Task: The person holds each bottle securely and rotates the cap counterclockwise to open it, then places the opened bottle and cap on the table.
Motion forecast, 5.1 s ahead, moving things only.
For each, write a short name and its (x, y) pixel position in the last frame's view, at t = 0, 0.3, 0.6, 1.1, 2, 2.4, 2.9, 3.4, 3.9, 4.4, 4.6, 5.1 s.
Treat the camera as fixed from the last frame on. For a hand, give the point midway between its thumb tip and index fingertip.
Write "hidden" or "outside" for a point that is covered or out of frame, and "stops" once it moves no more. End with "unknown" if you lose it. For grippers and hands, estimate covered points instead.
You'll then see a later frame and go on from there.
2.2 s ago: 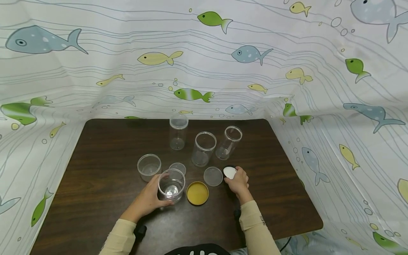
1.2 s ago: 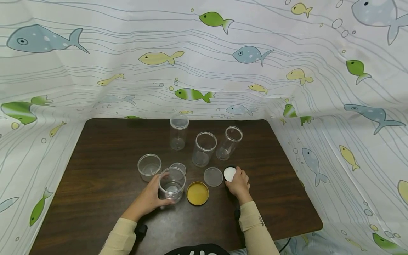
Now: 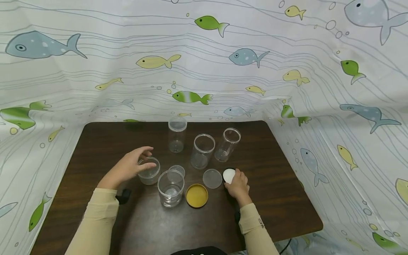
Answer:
tall clear plastic jar: (177, 137) (177, 137) (177, 137) (177, 137) (177, 137) (173, 136) (155, 127) (134, 144) (132, 157) (140, 154) (143, 153) (151, 155)
translucent plastic screw lid: (177, 124) (177, 124) (177, 124) (177, 124) (178, 124) (172, 120) (152, 112) (137, 126) (137, 139) (149, 140) (153, 140) (162, 144)
left hand: (149, 157) (153, 142) (158, 137) (166, 136) (172, 132) (167, 130) (148, 121) (130, 139) (127, 153) (136, 153) (139, 153) (146, 156)
right hand: (228, 177) (228, 177) (228, 177) (228, 177) (229, 177) (228, 177) (228, 177) (228, 174) (229, 173) (222, 173) (214, 173) (189, 159)

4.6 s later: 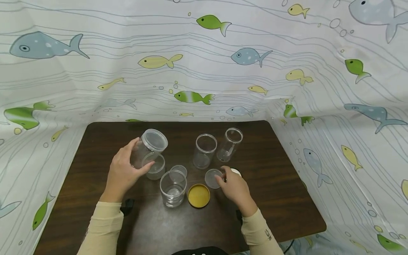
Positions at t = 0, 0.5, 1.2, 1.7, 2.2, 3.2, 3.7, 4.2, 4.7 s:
tall clear plastic jar: (145, 153) (153, 155) (161, 158) (159, 162) (158, 164) (162, 161) stops
translucent plastic screw lid: (155, 140) (163, 144) (172, 151) (171, 154) (170, 154) (177, 151) (174, 151) (172, 148) (175, 151)
left hand: (141, 153) (147, 155) (155, 160) (155, 166) (156, 166) (155, 167) (154, 167) (151, 164) (154, 166)
right hand: (216, 173) (191, 159) (170, 149) (168, 153) (166, 153) (171, 150) (173, 150) (171, 151) (167, 151)

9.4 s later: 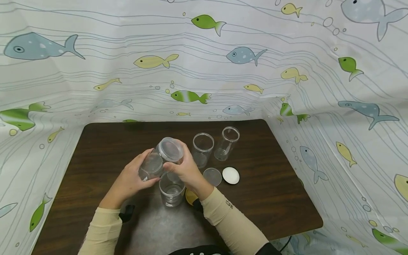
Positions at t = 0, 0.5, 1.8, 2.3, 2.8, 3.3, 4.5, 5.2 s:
tall clear plastic jar: (157, 161) (158, 163) (155, 160) (153, 162) (150, 167) (151, 171) (151, 177) (151, 177)
translucent plastic screw lid: (171, 149) (172, 152) (175, 146) (185, 144) (191, 143) (194, 143) (198, 143) (216, 138)
left hand: (150, 166) (151, 168) (147, 167) (144, 170) (147, 173) (147, 176) (147, 181) (146, 180)
right hand: (163, 150) (169, 148) (171, 145) (180, 142) (187, 142) (192, 141) (197, 143) (215, 137)

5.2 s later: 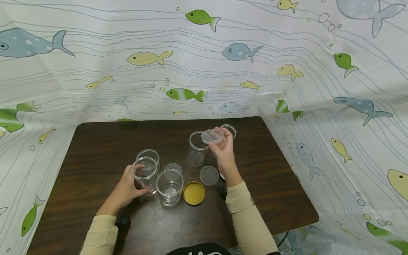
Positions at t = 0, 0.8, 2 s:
translucent plastic screw lid: (212, 137) (246, 137) (241, 158)
right hand: (212, 136) (247, 140) (238, 163)

